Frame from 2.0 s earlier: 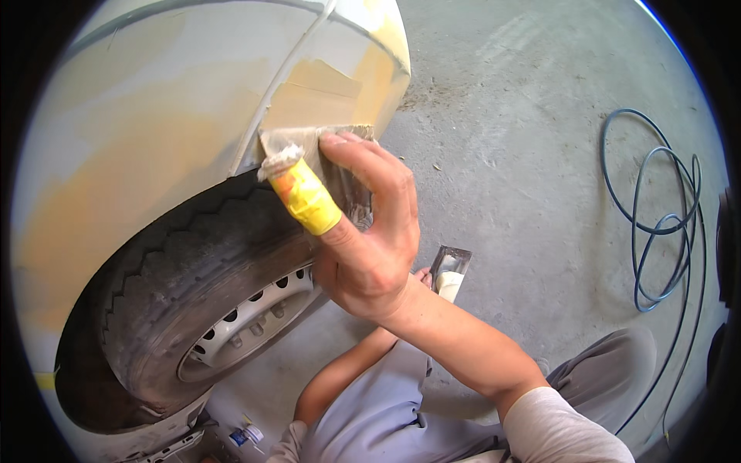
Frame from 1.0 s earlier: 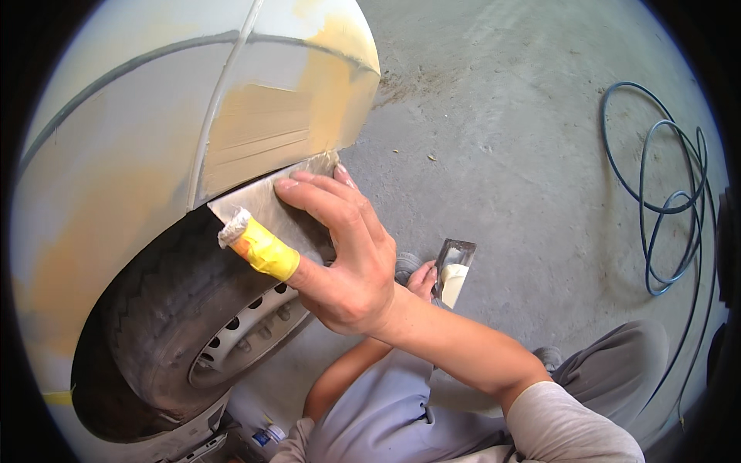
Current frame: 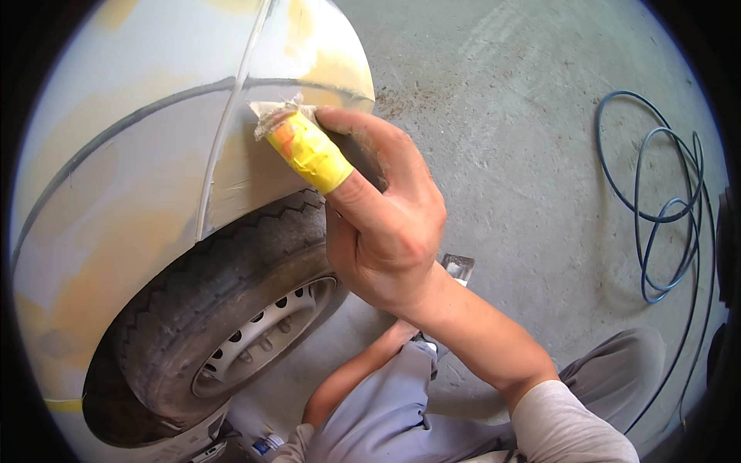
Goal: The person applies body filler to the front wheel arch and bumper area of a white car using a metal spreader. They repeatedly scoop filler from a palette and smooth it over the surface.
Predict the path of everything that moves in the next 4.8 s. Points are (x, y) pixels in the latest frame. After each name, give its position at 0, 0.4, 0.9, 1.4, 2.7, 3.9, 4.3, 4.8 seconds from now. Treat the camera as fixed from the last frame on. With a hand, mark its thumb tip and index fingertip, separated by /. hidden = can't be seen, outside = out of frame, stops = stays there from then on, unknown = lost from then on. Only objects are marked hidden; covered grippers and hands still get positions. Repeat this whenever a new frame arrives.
wide metal spreader: (315, 133) (325, 126) (280, 226) (317, 133) (310, 127) (316, 117) (283, 227) (358, 290)
dark metal palette with filler: (456, 272) (462, 267) (453, 286) (459, 269) (456, 272) (460, 269) (453, 288) (412, 240)
left hand: (431, 282)/(435, 275) (432, 283)/(436, 276) (435, 283)/(438, 277) (434, 281)/(440, 275) (433, 282)/(440, 276) (435, 281)/(442, 274) (429, 285)/(437, 278) (404, 278)/(416, 264)
right hand: (317, 204)/(285, 147) (353, 185)/(305, 143) (275, 286)/(240, 253) (345, 173)/(292, 151) (329, 173)/(283, 140) (346, 160)/(293, 127) (273, 287)/(242, 246) (378, 342)/(335, 324)

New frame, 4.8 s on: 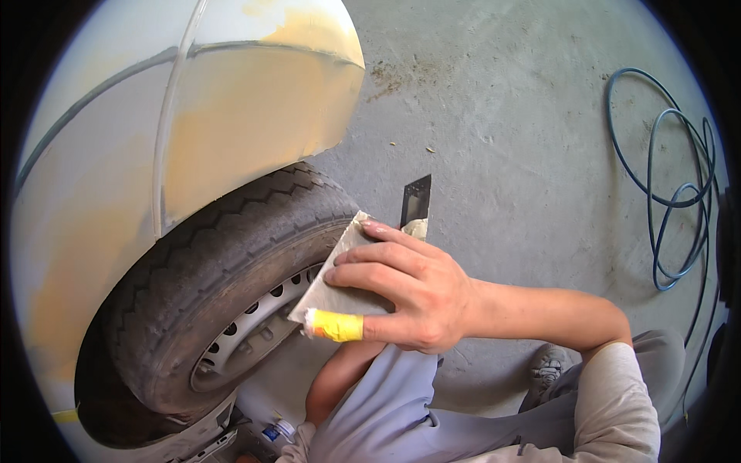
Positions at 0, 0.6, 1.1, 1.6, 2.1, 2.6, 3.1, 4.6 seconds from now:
wide metal spreader: (353, 278) (466, 143) (362, 89) (333, 229) (465, 201) (444, 190) (290, 180) hidden
dark metal palette with filler: (415, 220) (388, 238) (401, 268) (409, 236) (399, 235) (433, 245) (433, 253) hidden
left hand: (407, 260)/(420, 245) (366, 253)/(384, 228) (380, 267)/(396, 253) (385, 273)/(392, 258) (378, 248)/(398, 220) (408, 256)/(419, 235) (401, 265)/(411, 243) unknown
right hand: (377, 334)/(329, 317) (473, 163)/(453, 141) (376, 120)/(352, 78) (342, 267)/(310, 245) (481, 236)/(450, 214) (465, 200)/(465, 193) (310, 166)/(307, 156) unknown

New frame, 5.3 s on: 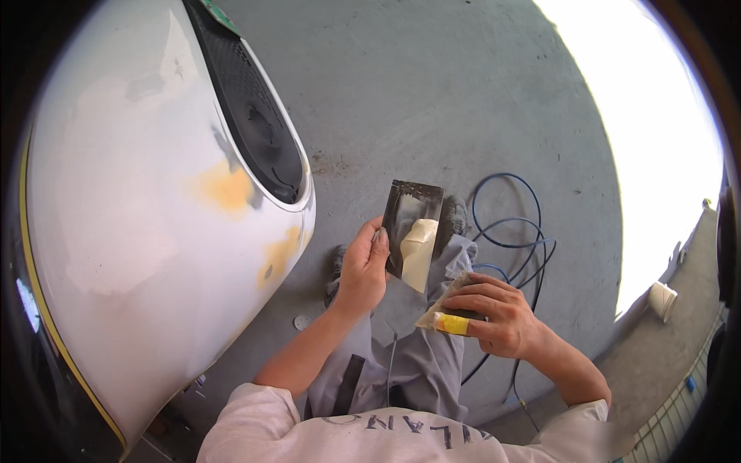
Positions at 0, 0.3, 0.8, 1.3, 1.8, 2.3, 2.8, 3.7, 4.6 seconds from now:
wide metal spreader: (455, 307) (492, 162) (254, 162) (271, 130) (276, 127) (234, 153) (288, 122) (278, 121) (229, 144)
dark metal palette with filler: (412, 234) (426, 199) (404, 193) (411, 203) (409, 202) (407, 198) (405, 204) (406, 212) (400, 204)
left hand: (384, 233)/(395, 222) (405, 200)/(416, 194) (382, 204)/(391, 192) (396, 216)/(395, 207) (393, 217)/(393, 206) (389, 214)/(390, 201) (389, 219)/(389, 206) (398, 228)/(388, 217) (385, 221)/(382, 206)
right hand: (465, 322)/(449, 320) (498, 169)/(492, 145) (301, 182)/(274, 181) (296, 145)/(288, 145) (306, 134)/(302, 132) (276, 158)/(266, 160) (309, 136)/(301, 135) (300, 130)/(295, 131) (265, 154)/(254, 165)

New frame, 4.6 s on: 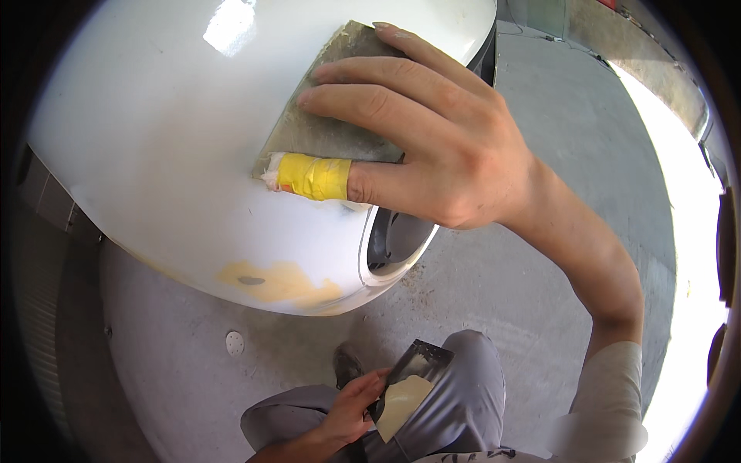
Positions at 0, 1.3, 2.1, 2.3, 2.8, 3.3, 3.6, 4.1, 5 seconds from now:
wide metal spreader: (338, 110) (470, 331) (380, 145) (406, 172) (455, 156) (410, 171) (451, 162) (473, 124) (533, 364)
dark metal palette with filler: (409, 389) (392, 362) (394, 378) (392, 385) (390, 390) (389, 393) (393, 392) (399, 387) (466, 334)
left hand: (377, 386)/(392, 371) (363, 373)/(377, 341) (355, 382)/(370, 362) (353, 384)/(371, 365) (352, 392)/(368, 372) (350, 395)/(367, 374) (368, 402)/(372, 375) (357, 388)/(373, 367) (449, 334)/(453, 322)
right hand: (357, 179)/(330, 170) (477, 365)/(462, 354) (398, 195)/(376, 185) (414, 210)/(406, 202) (466, 170)/(452, 156) (414, 198)/(398, 186) (447, 179)/(428, 171) (488, 134)/(459, 129) (529, 375)/(538, 356)

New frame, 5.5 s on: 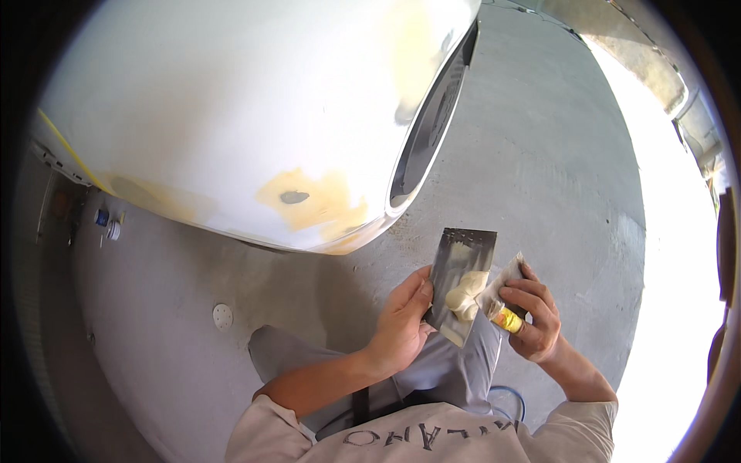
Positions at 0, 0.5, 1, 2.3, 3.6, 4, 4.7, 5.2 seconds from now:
wide metal spreader: (505, 289) (443, 367) (428, 188) (356, 181) (428, 213) (430, 362) (339, 191) (338, 189)
dark metal palette with filler: (461, 284) (438, 300) (403, 305) (378, 330) (396, 318) (407, 318) (416, 311) (415, 314)
left hand: (424, 278)/(445, 263) (413, 291)/(433, 280) (389, 289)/(403, 288) (371, 304)/(383, 307) (374, 296)/(387, 291) (383, 301)/(406, 292) (405, 296)/(413, 301) (404, 299)/(412, 302)
right hand: (501, 318)/(492, 311) (429, 402)/(428, 388) (419, 230)/(398, 203) (320, 228)/(326, 211) (447, 251)/(435, 218) (419, 386)/(414, 376) (333, 234)/(326, 200) (349, 231)/(334, 195)

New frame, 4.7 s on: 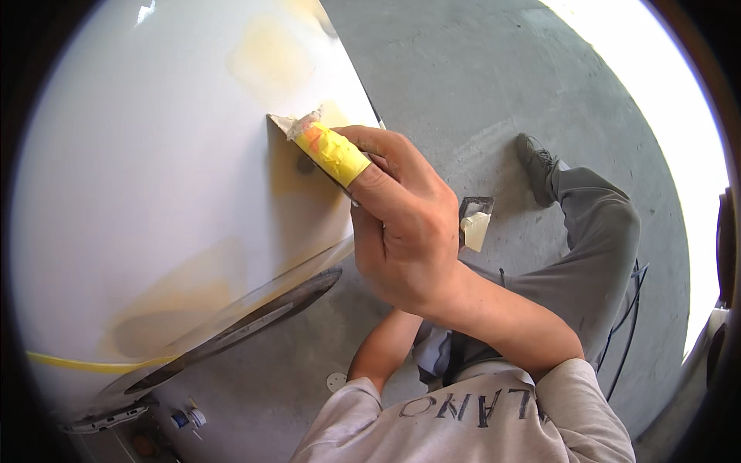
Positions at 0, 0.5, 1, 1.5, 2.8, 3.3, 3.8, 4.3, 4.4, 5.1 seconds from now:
wide metal spreader: (318, 148) (316, 146) (318, 126) (386, 131) (559, 131) (370, 83) (288, 172) (358, 71) (335, 81) (376, 71)
dark metal palette with filler: (474, 223) (475, 228) (486, 215) hidden (468, 184) (416, 347) (384, 380) (384, 398) (381, 416) (385, 400)
left hand: (454, 221)/(464, 219) (455, 225)/(463, 221) (458, 223)/(465, 219) (451, 222)/(461, 216) (439, 187)/(448, 179) (391, 323)/(397, 327) (348, 386)/(352, 383) (362, 392)/(365, 393) (363, 390)/(365, 388) (362, 396)/(365, 399)
right hand: (354, 197)/(315, 163) (365, 178)/(318, 149) (377, 158)/(321, 124) (418, 158)/(392, 122) (565, 142)/(553, 121) (392, 111)/(371, 76) (269, 226)/(252, 155) (376, 102)/(358, 68) (358, 118)/(342, 64) (405, 97)/(392, 66)

